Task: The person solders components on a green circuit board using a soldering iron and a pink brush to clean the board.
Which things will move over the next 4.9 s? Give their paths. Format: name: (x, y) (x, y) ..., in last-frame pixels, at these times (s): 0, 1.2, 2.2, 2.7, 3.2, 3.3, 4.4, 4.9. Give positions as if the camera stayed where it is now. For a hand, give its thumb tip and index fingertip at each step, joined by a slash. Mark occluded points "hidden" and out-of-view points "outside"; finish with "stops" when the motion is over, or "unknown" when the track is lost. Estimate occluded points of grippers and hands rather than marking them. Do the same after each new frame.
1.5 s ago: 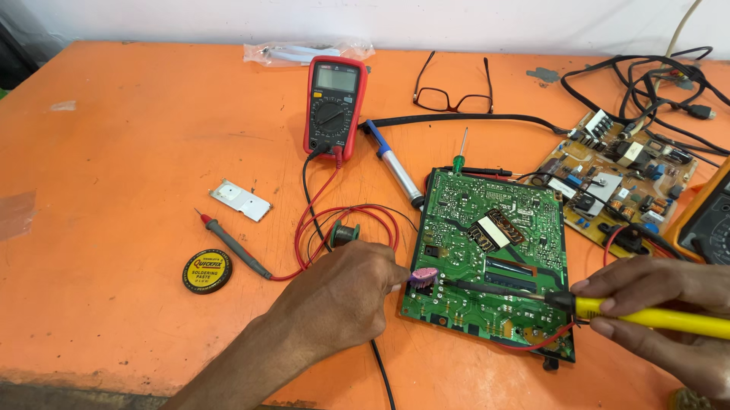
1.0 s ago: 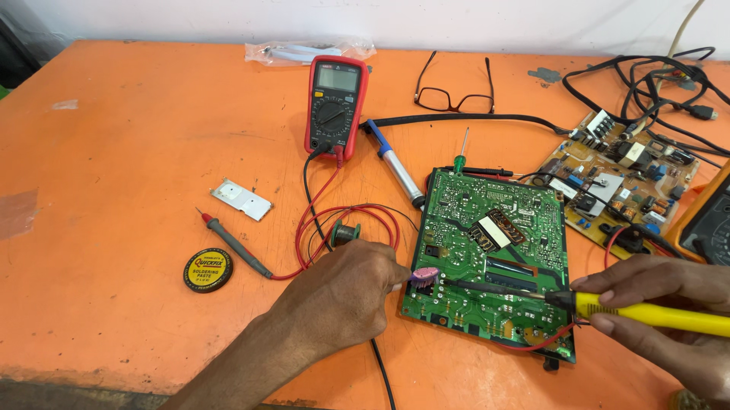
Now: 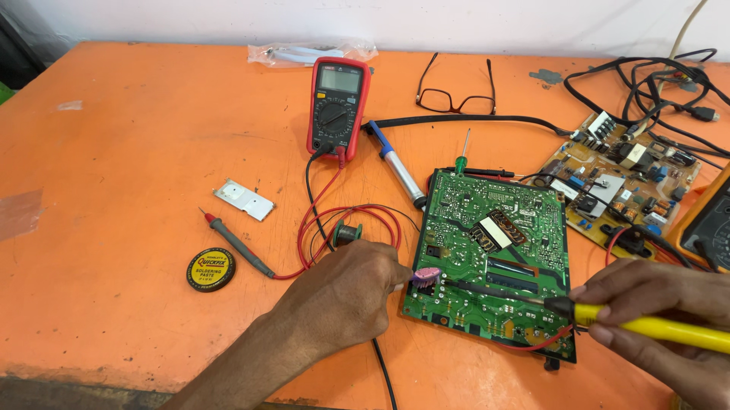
yellow soldering iron: (586, 313) (584, 283) stops
pink and purple toothbrush: (420, 277) (420, 275) (420, 275) (420, 274) (421, 265) stops
left hand: (371, 293)/(391, 292) (369, 291)/(386, 290) (369, 291)/(387, 289) (371, 290)/(395, 285) (375, 284)/(393, 282) (378, 282)/(410, 271) stops
right hand: (603, 326)/(607, 318) (592, 285)/(606, 280) (598, 292)/(600, 286) (596, 286)/(600, 282) stops

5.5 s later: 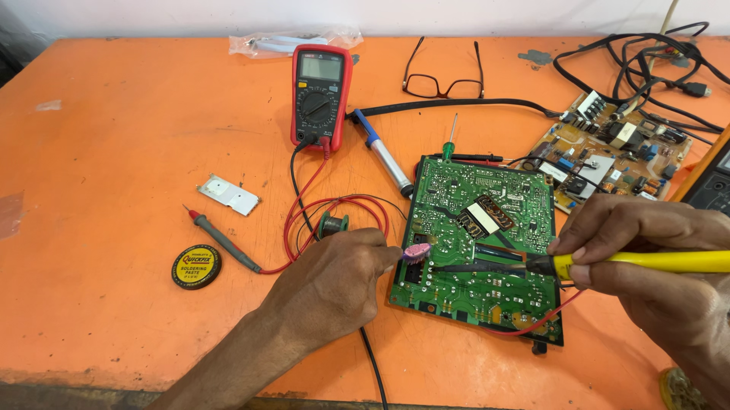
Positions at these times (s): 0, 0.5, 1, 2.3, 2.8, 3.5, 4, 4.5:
yellow soldering iron: (569, 266) (570, 267) (578, 268) (582, 278) (586, 282) (583, 283) (609, 241) (613, 241)
pink and purple toothbrush: (411, 253) (411, 250) (414, 288) (403, 272) (397, 264) (303, 266) stops
green circuit board: (479, 247) (479, 247) (479, 247) (479, 247) (479, 247) (484, 263) (504, 234) (497, 223)
left hand: (366, 273)/(396, 262) (363, 272)/(395, 258) (364, 304)/(395, 297) (355, 285)/(391, 275) (353, 278)/(391, 270) (429, 354)/(392, 308) (447, 298)/(433, 234) (447, 307)/(436, 228)
right hand: (584, 271)/(591, 269) (583, 272)/(588, 268) (596, 273)/(604, 269) (605, 280)/(614, 272) (603, 282)/(615, 276) (600, 286)/(612, 280) (629, 237)/(631, 242) (645, 225)/(646, 235)

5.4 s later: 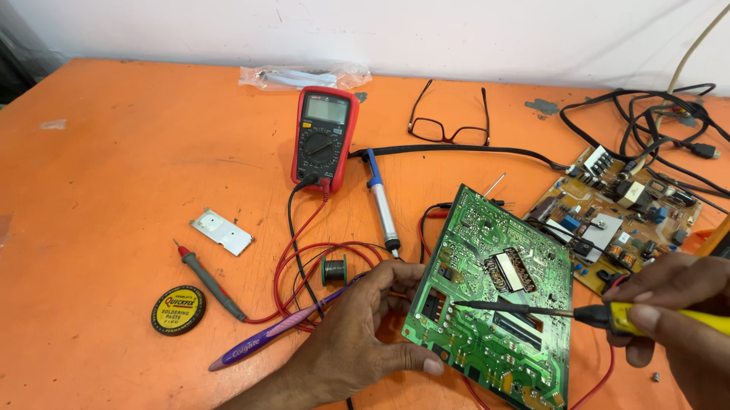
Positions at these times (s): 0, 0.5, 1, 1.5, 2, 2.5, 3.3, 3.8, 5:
left hand: (442, 369)/(435, 283) (443, 366)/(434, 280) (449, 364)/(435, 280) (445, 362)/(433, 289) (448, 362)/(433, 278) (451, 350)/(434, 255) (451, 351)/(436, 270) (449, 352)/(441, 271) (451, 358)/(446, 274)
right hand: (653, 313)/(658, 305) (643, 304)/(659, 303) (645, 305)/(659, 304) (645, 305)/(651, 297) (652, 304)/(661, 302) (657, 304)/(668, 301) (651, 305)/(654, 297) (656, 306)/(665, 302) (650, 331)/(647, 315)

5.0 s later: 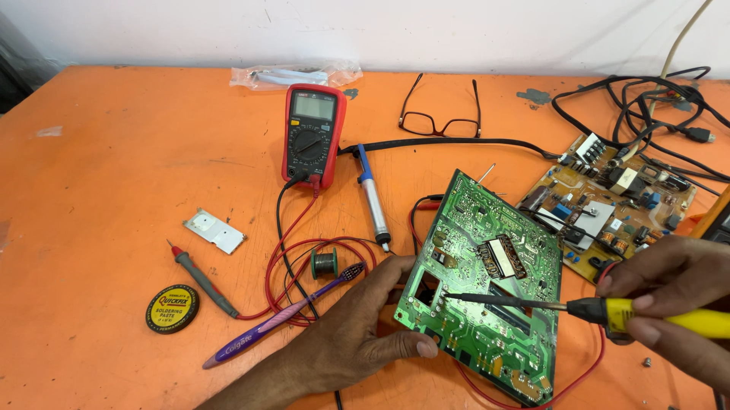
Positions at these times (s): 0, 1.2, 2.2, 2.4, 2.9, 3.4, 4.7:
left hand: (437, 349)/(433, 266) (437, 353)/(432, 279) (437, 348)/(432, 273) (437, 348)/(433, 276) (434, 354)/(433, 276) (411, 318)/(430, 284) (442, 345)/(426, 283)
right hand: (638, 315)/(634, 300) (630, 336)/(639, 311) (624, 315)/(637, 281) (628, 320)/(641, 285) (630, 323)/(653, 300) (635, 319)/(649, 294) (624, 320)/(642, 296)

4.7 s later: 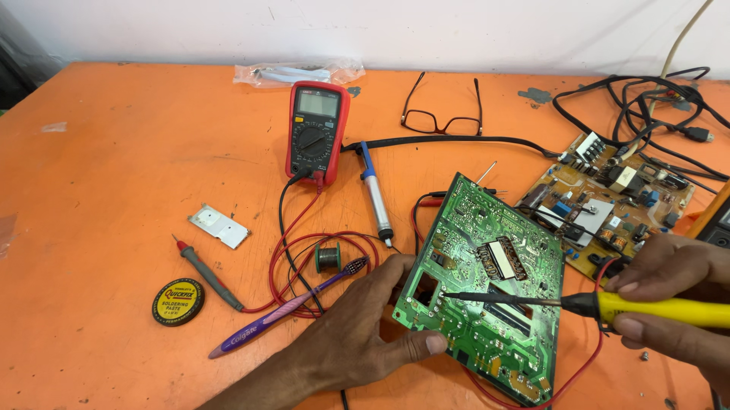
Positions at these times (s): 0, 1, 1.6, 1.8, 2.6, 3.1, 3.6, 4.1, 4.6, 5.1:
yellow soldering iron: (605, 305) (609, 303) (612, 297) (612, 298) (606, 286) (604, 287) (603, 288) (604, 292) (606, 295) (610, 294)
left hand: (444, 342)/(429, 281) (432, 353)/(423, 279) (443, 355)/(429, 279) (444, 356)/(429, 279) (444, 353)/(429, 284) (442, 354)/(426, 289) (443, 353)/(425, 289) (442, 354)/(426, 288) (447, 357)/(428, 289) (448, 357)/(428, 292)
right hand: (625, 319)/(643, 295) (633, 313)/(651, 294) (639, 307)/(645, 281) (640, 307)/(646, 281) (628, 289)/(630, 270) (622, 291)/(622, 271) (619, 287)/(622, 268) (620, 294)/(626, 272) (621, 295)/(631, 277) (627, 294)/(636, 279)

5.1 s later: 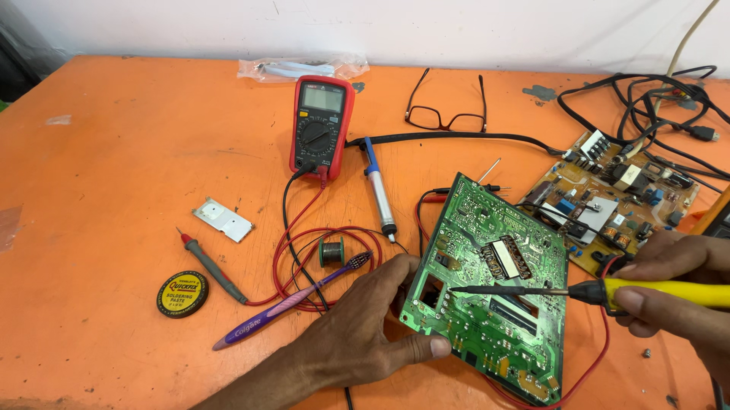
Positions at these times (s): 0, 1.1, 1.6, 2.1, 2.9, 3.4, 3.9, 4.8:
left hand: (450, 352)/(430, 288) (456, 372)/(433, 284) (454, 370)/(432, 287) (457, 358)/(431, 285) (458, 357)/(439, 272) (458, 357)/(437, 275) (453, 359)/(431, 278) (451, 361)/(425, 289)
right hand: (628, 292)/(638, 278) (626, 289)/(630, 272) (628, 289)/(634, 271) (628, 288)/(636, 274) (643, 280)/(643, 277) (641, 279)/(644, 277) (626, 279)/(625, 270) (623, 278)/(623, 272)

